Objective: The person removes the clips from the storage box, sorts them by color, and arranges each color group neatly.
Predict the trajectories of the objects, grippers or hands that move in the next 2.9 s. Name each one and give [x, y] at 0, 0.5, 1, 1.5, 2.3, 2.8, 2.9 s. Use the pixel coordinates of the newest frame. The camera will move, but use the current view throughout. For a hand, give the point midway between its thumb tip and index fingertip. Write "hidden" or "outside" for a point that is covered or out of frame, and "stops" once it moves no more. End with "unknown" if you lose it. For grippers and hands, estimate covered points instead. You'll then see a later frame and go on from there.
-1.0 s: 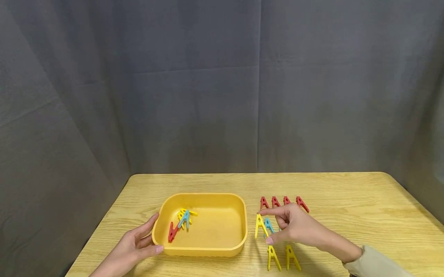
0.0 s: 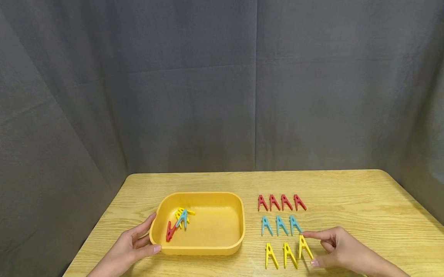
right hand: [302, 240] [303, 246] [303, 248] [301, 246] [302, 244] [264, 216] [249, 211]

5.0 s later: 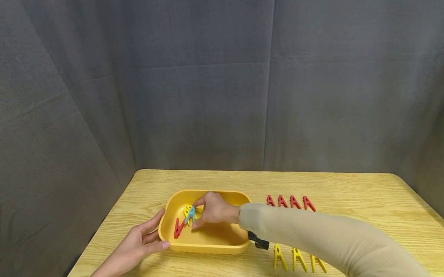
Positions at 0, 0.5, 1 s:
blue clothespin: [191, 215] [192, 219] [199, 222]

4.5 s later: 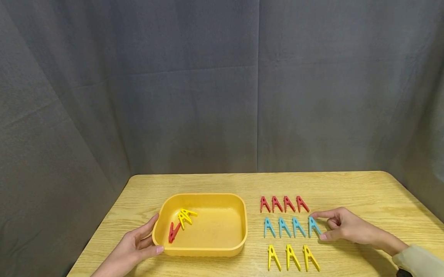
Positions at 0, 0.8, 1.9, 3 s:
right hand: [311, 220] [309, 220] [309, 220] [288, 206]

